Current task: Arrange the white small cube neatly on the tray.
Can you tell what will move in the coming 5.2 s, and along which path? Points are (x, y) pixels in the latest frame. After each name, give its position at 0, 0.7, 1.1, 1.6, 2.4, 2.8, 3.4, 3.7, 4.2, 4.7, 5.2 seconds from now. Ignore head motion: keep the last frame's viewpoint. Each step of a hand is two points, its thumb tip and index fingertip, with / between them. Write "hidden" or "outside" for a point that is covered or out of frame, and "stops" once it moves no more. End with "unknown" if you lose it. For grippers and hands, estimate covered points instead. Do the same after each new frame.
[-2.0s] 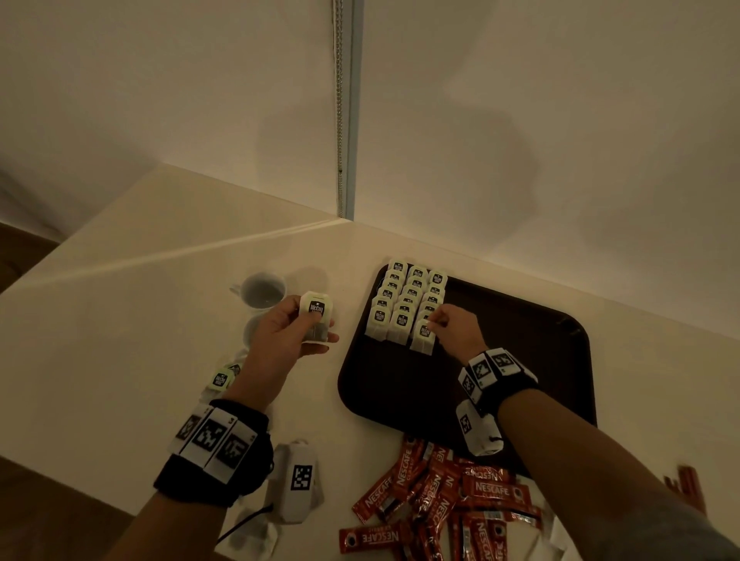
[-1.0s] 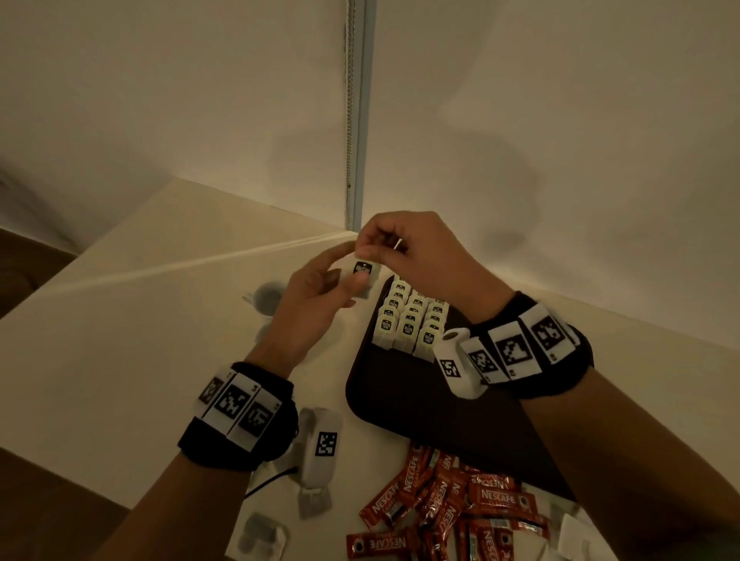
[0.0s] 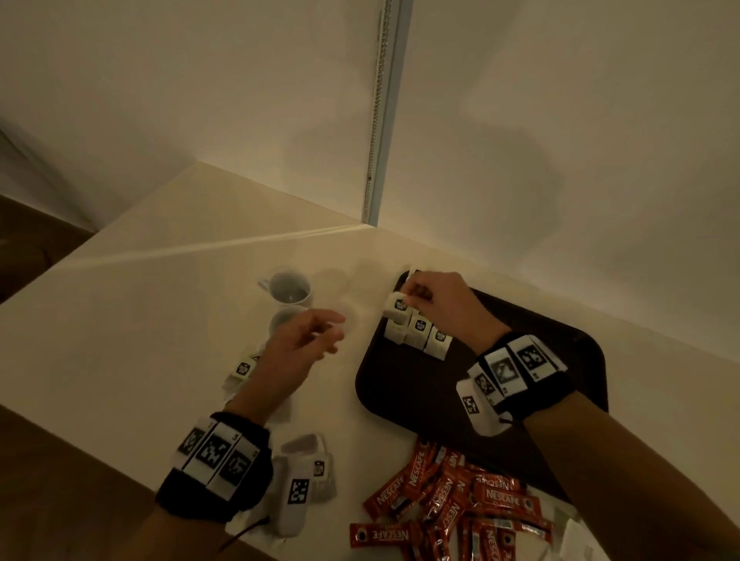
white tea bag with dark label: (398, 308) (394, 338) stops
white tea bag with dark label: (265, 521) (265, 521) (265, 521) (265, 521) hidden hidden (264, 509) (284, 468) (322, 390) (370, 340) (396, 304)
white tea bag with dark label: (320, 474) (320, 474) (320, 474) (309, 485) (315, 434) (284, 406) (192, 432) (208, 416) (275, 394) (334, 341) (366, 302)
white tea bag with dark label: (303, 445) (303, 445) (303, 445) (303, 445) (297, 430) (293, 422) hidden hidden hidden hidden hidden
left hand: (340, 330)/(345, 321) (209, 438)/(222, 424) (203, 455)/(218, 443) (214, 466)/(221, 461) (313, 463)/(310, 402) (294, 418)/(304, 403) (206, 393)/(218, 387) (225, 376)/(233, 375) (316, 404)/(320, 367) (373, 339)/(367, 339) (414, 304)/(412, 307)
right hand: (406, 297)/(402, 295) (403, 327)/(403, 325) (391, 316)/(397, 311) (303, 487)/(290, 422) (321, 450)/(306, 422) (295, 385)/(297, 379) (261, 535)/(241, 508) (274, 518)/(252, 499) (307, 368)/(289, 375) (362, 315)/(352, 308) (389, 278)/(390, 276)

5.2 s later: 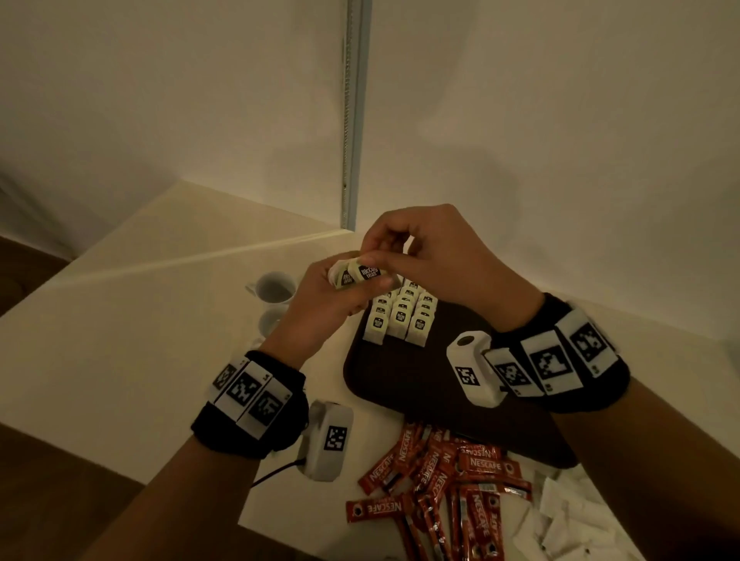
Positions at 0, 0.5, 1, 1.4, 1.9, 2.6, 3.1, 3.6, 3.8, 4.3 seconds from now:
white tea bag with dark label: (370, 275) (391, 273) (402, 332) (396, 334) stops
white tea bag with dark label: (345, 275) (366, 282) (332, 307) (327, 318) (333, 313) (364, 259) (391, 268) (418, 350) (417, 340) (416, 340)
white tea bag with dark label: hidden hidden hidden hidden hidden (340, 271) (345, 299) (336, 304) (335, 306) (347, 300)
left hand: (386, 279)/(385, 280) (409, 285)/(405, 283) (318, 268)/(351, 302) (306, 280)/(345, 311) (308, 277)/(348, 297) (370, 261)/(375, 266) (354, 281)/(353, 281) (338, 300)/(346, 297) (336, 302)/(347, 300) (347, 293)/(360, 297)
right hand: (362, 254)/(363, 252) (387, 252)/(386, 253) (408, 319)/(406, 319) (402, 319)/(403, 321) (373, 289)/(374, 292) (366, 242)/(364, 243) (398, 254)/(397, 254) (427, 338)/(425, 337) (427, 331)/(427, 330) (399, 295)/(403, 294)

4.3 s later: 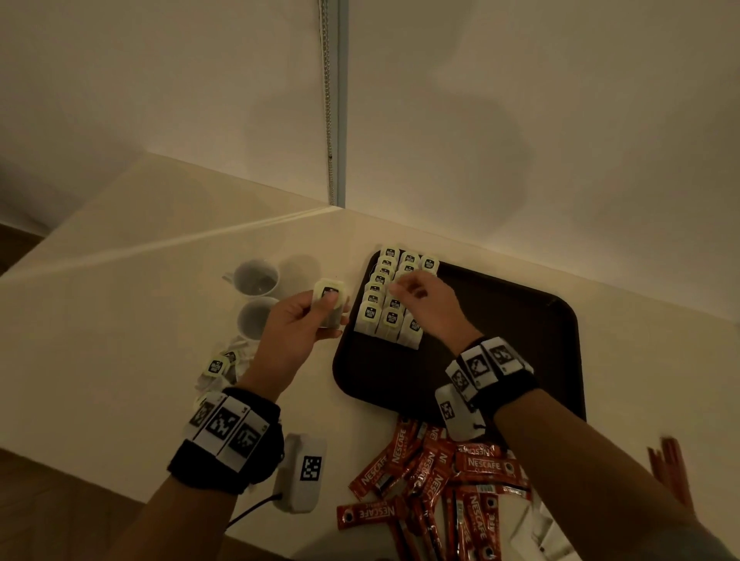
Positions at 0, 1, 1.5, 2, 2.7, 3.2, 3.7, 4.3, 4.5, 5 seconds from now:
white tea bag with dark label: (330, 301) (325, 279) (325, 292) (358, 285) (366, 330) stops
white tea bag with dark label: hidden hidden hidden hidden (239, 409) (239, 409) (239, 409) (234, 407) (230, 405) (258, 354)
white tea bag with dark label: hidden hidden hidden hidden (208, 405) (208, 405) (208, 405) (236, 396) (246, 392) (273, 383)
left hand: (330, 291)/(346, 295) (360, 290)/(357, 269) (351, 286)/(358, 282) (348, 336)/(352, 316) (185, 456)/(202, 446) (166, 467)/(183, 458) (166, 475)/(183, 465) (189, 451)/(201, 444) (199, 430)/(195, 403) (214, 341)/(283, 336)
right hand: (391, 287)/(396, 285) (314, 267)/(316, 262) (313, 271)/(316, 265) (360, 264)/(363, 263) (375, 317)/(378, 314) (372, 317)/(377, 313) (233, 437)/(213, 391) (241, 406)/(224, 402) (252, 393)/(239, 393) (231, 354)/(238, 343)

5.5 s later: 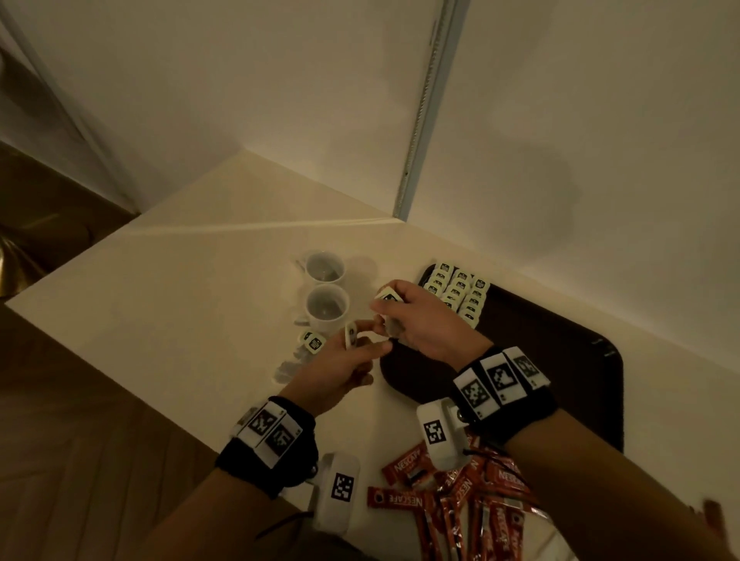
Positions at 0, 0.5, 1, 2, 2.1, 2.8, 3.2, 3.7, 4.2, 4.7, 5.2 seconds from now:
white tea bag with dark label: (390, 305) (392, 285) (402, 282) (431, 295) (438, 321) (435, 340) stops
white tea bag with dark label: (350, 337) (359, 287) (369, 284) (355, 304) (357, 312) (367, 314) (388, 289) (415, 273) (418, 277) (435, 274) (462, 323)
left hand: (395, 346)/(387, 329) (390, 281)/(393, 289) (402, 279)/(403, 286) (370, 311)/(375, 309) (368, 314)/(376, 320) (376, 316)/(376, 307) (400, 291)/(404, 286) (432, 287)/(437, 271) (433, 283)/(443, 281) (448, 271)/(456, 272) (416, 338)/(423, 323)
right hand: (369, 303)/(372, 299) (393, 271)/(388, 272) (403, 267)/(402, 262) (436, 286)/(432, 282) (444, 311)/(440, 306) (443, 331)/(443, 330) (411, 277)/(408, 275) (415, 263)/(416, 260) (417, 264)/(418, 261) (434, 258)/(435, 258) (469, 312)/(468, 311)

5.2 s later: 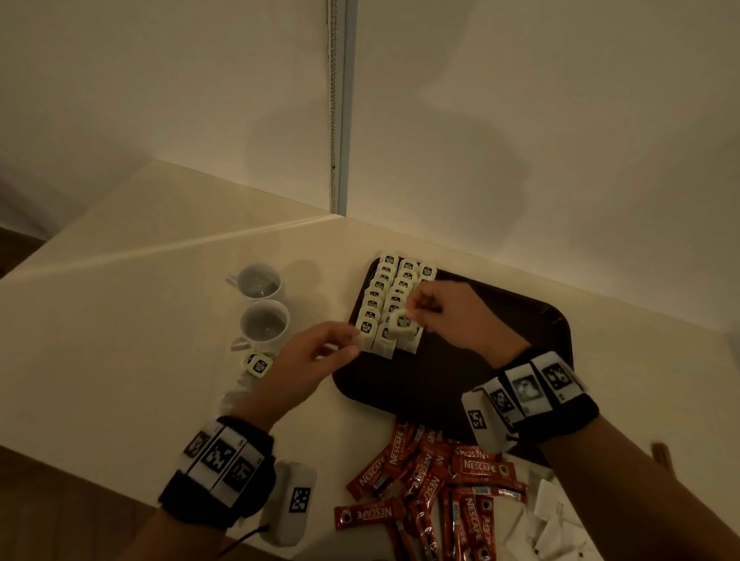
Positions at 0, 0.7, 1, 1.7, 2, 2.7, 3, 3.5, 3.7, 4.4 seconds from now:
white tea bag with dark label: (401, 325) (405, 350) stops
white tea bag with dark label: hidden (287, 387) (287, 387) (284, 394) (281, 373) (304, 335) (308, 345) (322, 304) (323, 304) (338, 289)
white tea bag with dark label: (294, 383) (294, 383) (294, 383) (217, 460) (226, 421) (266, 363) (280, 340) (275, 323) (275, 297) (303, 295)
left hand: (355, 351)/(360, 333) (198, 449)/(213, 444) (197, 452)/(212, 447) (240, 464)/(217, 442) (237, 411)/(239, 407) (263, 344)/(281, 334) (287, 324)/(312, 317) (321, 318)/(316, 294) (325, 288)/(319, 287) (356, 301)/(336, 303)
right hand: (408, 311)/(407, 311) (414, 338)/(416, 336) (386, 328)/(393, 322) (286, 397)/(289, 384) (275, 384)/(279, 378) (301, 329)/(293, 319) (304, 351)/(292, 336) (324, 289)/(316, 281) (325, 282)/(320, 275) (327, 274)/(327, 265)

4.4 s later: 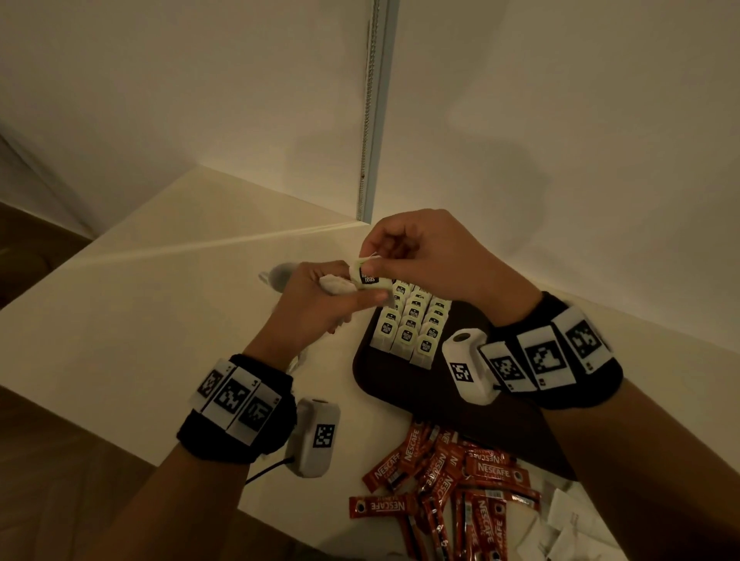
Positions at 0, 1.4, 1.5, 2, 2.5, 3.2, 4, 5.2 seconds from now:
white tea bag with dark label: (372, 278) (379, 347) (379, 344) stops
white tea bag with dark label: (338, 286) (301, 356) (300, 355) (313, 345) (360, 298) (378, 277) (381, 268) (414, 324)
white tea bag with dark label: hidden hidden hidden hidden (353, 324) (351, 297) (337, 282) (331, 309)
left hand: (386, 293)/(366, 295) (284, 321)/(326, 344) (278, 320)/(323, 343) (291, 305)/(332, 328) (350, 278)/(380, 295) (365, 273)/(375, 275) (366, 273)/(366, 268) (333, 298)/(345, 311)
right hand: (362, 266)/(361, 259) (382, 339)/(383, 337) (383, 336)/(385, 333) (365, 307)/(369, 302) (359, 286)/(352, 279) (381, 275)/(371, 261) (391, 258)/(381, 251) (422, 315)/(418, 310)

